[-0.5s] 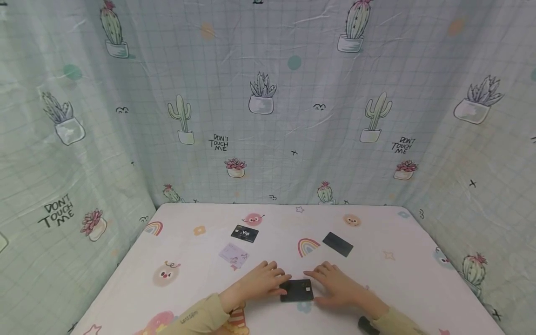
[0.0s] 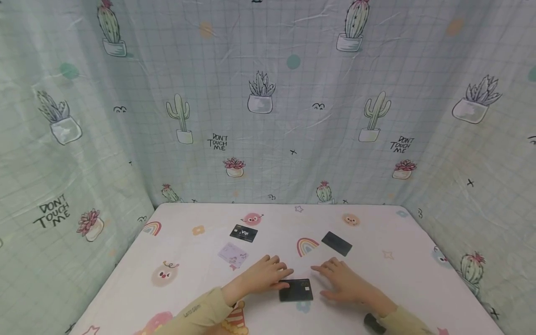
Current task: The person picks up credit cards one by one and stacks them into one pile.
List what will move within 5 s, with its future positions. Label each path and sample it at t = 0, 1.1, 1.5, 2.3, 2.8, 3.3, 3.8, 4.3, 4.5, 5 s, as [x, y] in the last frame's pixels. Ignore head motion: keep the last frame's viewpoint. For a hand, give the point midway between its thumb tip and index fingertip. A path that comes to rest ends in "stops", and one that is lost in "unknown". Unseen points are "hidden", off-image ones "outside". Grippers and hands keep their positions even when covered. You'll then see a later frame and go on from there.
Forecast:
left hand: [290, 280] [301, 263] [305, 259] [313, 247] [318, 242] [317, 242] [321, 244] [323, 248] stops
right hand: [314, 281] [329, 270] [334, 265] [339, 256] [341, 251] [340, 248] [338, 248] [338, 248] [337, 248] [336, 252]

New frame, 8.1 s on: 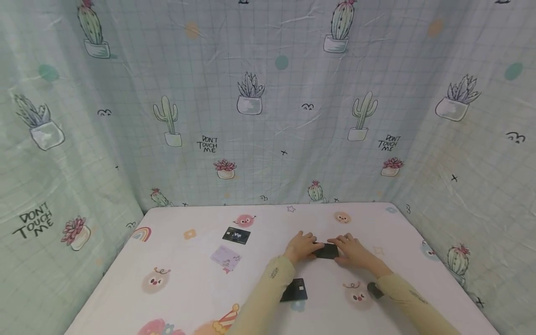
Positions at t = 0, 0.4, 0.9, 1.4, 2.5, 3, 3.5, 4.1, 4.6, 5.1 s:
plain dark gray card: [326, 251] [326, 251] [327, 251] [327, 250] [326, 251] [325, 253] [325, 255] [323, 254] [319, 255] [313, 256]
left hand: [318, 253] [318, 252] [318, 251] [316, 251] [316, 252] [314, 254] [314, 256] [314, 258] [310, 258] [305, 261]
right hand: [330, 251] [330, 251] [330, 251] [331, 252] [330, 253] [329, 255] [329, 256] [328, 256] [325, 257] [319, 258]

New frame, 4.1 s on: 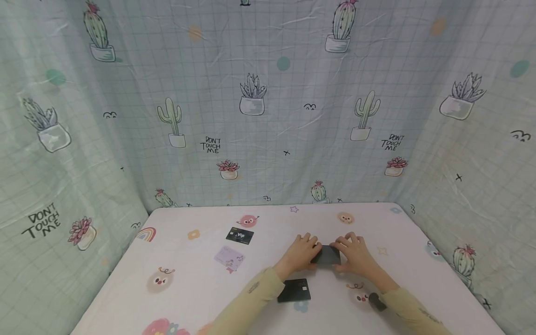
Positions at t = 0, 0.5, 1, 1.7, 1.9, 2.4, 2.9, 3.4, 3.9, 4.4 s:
plain dark gray card: [326, 255] [322, 255] [316, 257] [309, 257] [306, 258] [301, 261] [296, 266] [293, 270] [293, 275] [293, 282]
left hand: [317, 258] [314, 258] [308, 261] [301, 260] [298, 261] [291, 263] [286, 268] [283, 274] [281, 278] [281, 285]
right hand: [331, 256] [328, 257] [322, 259] [315, 258] [313, 259] [306, 261] [302, 266] [301, 271] [302, 276] [302, 280]

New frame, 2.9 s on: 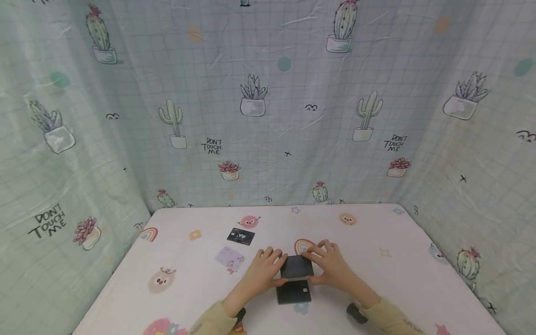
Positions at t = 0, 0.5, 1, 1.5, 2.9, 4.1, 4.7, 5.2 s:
plain dark gray card: [296, 267] [294, 272] [293, 277] [293, 283] [293, 290] stops
left hand: [287, 269] [283, 275] [281, 280] [281, 287] [281, 296] stops
right hand: [302, 267] [301, 272] [302, 277] [302, 282] [302, 290] stops

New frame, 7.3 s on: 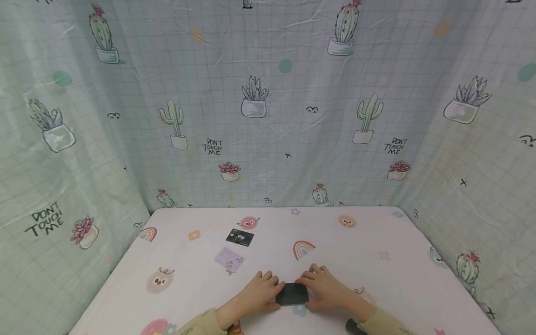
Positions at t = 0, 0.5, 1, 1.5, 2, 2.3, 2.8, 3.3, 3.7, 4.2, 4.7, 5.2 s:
left hand: [281, 298] [281, 298] [281, 298] [281, 299] [277, 297] [274, 295] [264, 292] [254, 291] [249, 291] [240, 288] [232, 282] [229, 277]
right hand: [298, 296] [297, 296] [298, 297] [298, 295] [295, 291] [293, 286] [288, 282] [286, 280] [285, 279] [279, 279] [273, 278] [266, 276]

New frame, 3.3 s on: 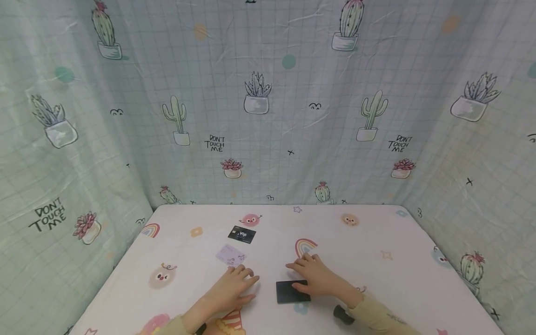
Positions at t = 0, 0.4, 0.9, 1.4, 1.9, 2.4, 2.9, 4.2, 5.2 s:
left hand: [255, 288] [250, 288] [242, 285] [234, 279] [231, 274] [228, 270] [223, 266] [222, 262] [224, 256]
right hand: [288, 278] [286, 277] [281, 277] [274, 276] [267, 274] [261, 273] [256, 271] [242, 262] [236, 264]

